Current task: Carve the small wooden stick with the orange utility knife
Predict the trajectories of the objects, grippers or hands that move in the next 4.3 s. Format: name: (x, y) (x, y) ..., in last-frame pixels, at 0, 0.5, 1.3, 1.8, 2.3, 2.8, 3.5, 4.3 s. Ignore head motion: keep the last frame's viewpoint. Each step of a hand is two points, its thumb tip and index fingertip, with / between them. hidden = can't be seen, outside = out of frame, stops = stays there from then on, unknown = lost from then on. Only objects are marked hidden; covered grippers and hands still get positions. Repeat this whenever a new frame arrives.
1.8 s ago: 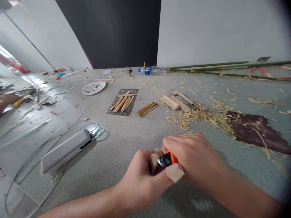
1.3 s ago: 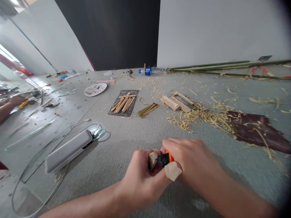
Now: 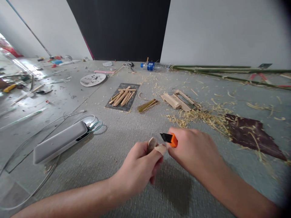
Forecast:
orange utility knife: (173, 140) (171, 142) (171, 151) (171, 153) (169, 154) (172, 143) (169, 152) (168, 151)
small wooden stick: (151, 147) (152, 147) (149, 153) (152, 155) (153, 157) (153, 155) stops
left hand: (168, 145)/(158, 164) (167, 145)/(159, 162) (170, 164)/(150, 165) (182, 172)/(158, 170) (186, 169)/(152, 172) (188, 161)/(152, 170) (186, 171)/(153, 170) (181, 162)/(156, 171)
right hand: (173, 143)/(176, 146) (172, 145)/(174, 147) (166, 152)/(170, 153) (167, 153)/(172, 156) (164, 154)/(168, 156) (173, 145)/(177, 147) (168, 154)/(173, 155) (163, 153)/(173, 156)

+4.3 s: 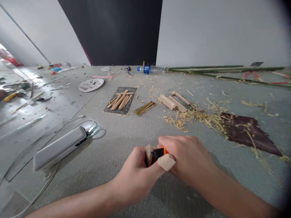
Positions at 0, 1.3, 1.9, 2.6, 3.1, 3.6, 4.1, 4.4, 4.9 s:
orange utility knife: (165, 152) (161, 148) (161, 146) (163, 151) (162, 146) (161, 150) (161, 147) (162, 149) (161, 150)
left hand: (176, 162)/(153, 172) (174, 154)/(152, 168) (168, 149)/(154, 174) (174, 157)/(158, 170) (171, 149)/(153, 170) (171, 154)/(156, 168) (171, 149)/(150, 168) (176, 153)/(151, 167) (172, 155)/(149, 170)
right hand: (160, 154)/(170, 156) (158, 152)/(166, 155) (161, 149)/(164, 154) (160, 154)/(167, 157) (161, 148)/(165, 153) (160, 153)/(166, 157) (161, 149)/(165, 155) (160, 151)/(167, 155) (160, 151)/(165, 158)

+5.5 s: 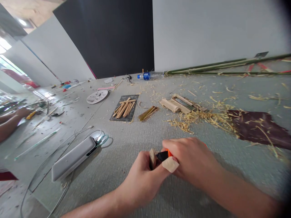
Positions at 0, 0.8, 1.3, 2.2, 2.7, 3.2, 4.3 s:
small wooden stick: (152, 159) (152, 160) (151, 159) (155, 165) (153, 163) (152, 161) (154, 163)
left hand: (180, 157)/(157, 174) (175, 154)/(156, 174) (178, 160)/(159, 173) (178, 161)/(160, 179) (180, 162)/(160, 175) (172, 155)/(158, 172) (182, 169)/(156, 176)
right hand: (165, 157)/(173, 160) (165, 154)/(167, 159) (164, 155)/(170, 160) (168, 154)/(173, 157) (165, 159)/(171, 163) (166, 153)/(171, 157) (165, 160)/(172, 162)

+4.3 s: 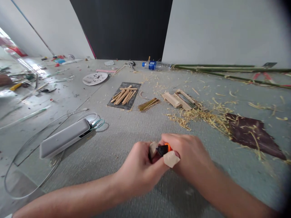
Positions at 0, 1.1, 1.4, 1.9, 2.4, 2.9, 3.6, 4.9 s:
orange utility knife: (168, 148) (169, 145) (169, 147) (166, 141) (170, 141) (175, 137) (173, 136) (209, 167)
small wooden stick: (152, 152) (151, 149) (152, 151) (153, 148) (151, 147) (147, 160) (146, 158) (151, 164)
left hand: (181, 161)/(153, 164) (182, 156)/(151, 162) (181, 159)/(153, 163) (177, 149)/(150, 161) (181, 151)/(150, 162) (166, 153)/(158, 162) (157, 162)/(161, 159) (161, 149)/(166, 159)
right hand: (161, 150)/(168, 153) (163, 147)/(169, 150) (164, 149)/(170, 152) (163, 148)/(170, 152) (163, 146)/(174, 149) (168, 138)/(178, 143) (168, 137)/(177, 143) (196, 140)/(199, 157)

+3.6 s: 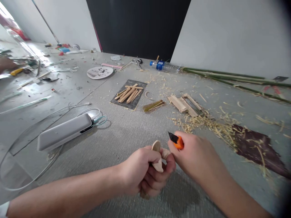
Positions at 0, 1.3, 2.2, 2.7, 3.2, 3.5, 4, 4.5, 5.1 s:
orange utility knife: (179, 142) (217, 182) hidden hidden hidden (206, 183) (205, 189) (203, 189) (206, 174)
small wooden stick: (151, 165) (155, 172) (158, 166) (159, 173) (162, 173) (165, 173) (163, 171) (169, 165) (169, 176)
left hand: (163, 171)/(168, 169) (167, 157)/(172, 168) (165, 152)/(174, 165) (165, 155)/(176, 170) (169, 158)/(179, 173) (174, 159)/(181, 171) (176, 160)/(172, 169) (181, 169)/(173, 176) (196, 185)/(169, 189)
right hand: (172, 143)/(182, 150) (205, 152)/(206, 169) unknown

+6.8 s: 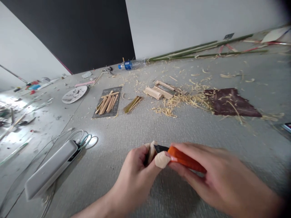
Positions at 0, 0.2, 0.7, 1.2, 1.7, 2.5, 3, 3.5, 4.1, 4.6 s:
orange utility knife: (183, 159) (187, 145) (189, 150) (183, 148) (157, 138) (157, 137) (166, 132) (164, 134) (164, 143) (162, 146)
small wooden stick: (151, 154) (150, 155) (152, 155) (146, 153) (137, 144) (140, 146) (142, 146) (141, 147) (140, 153) (143, 153)
left hand: (169, 154)/(153, 169) (168, 151)/(152, 171) (169, 157)/(152, 169) (170, 162)/(151, 165) (161, 152)/(140, 156) (160, 146)/(145, 163) (157, 144)/(148, 159) (159, 145)/(151, 162) (171, 161)/(140, 169) (172, 162)/(146, 167)
right hand: (173, 165)/(170, 157) (179, 151)/(181, 148) (176, 157)/(188, 159) (169, 152)/(182, 157) (144, 136)/(159, 143) (153, 130)/(160, 138) (155, 126)/(167, 134) (151, 129)/(167, 136) (150, 136)/(164, 146) (151, 141)/(159, 146)

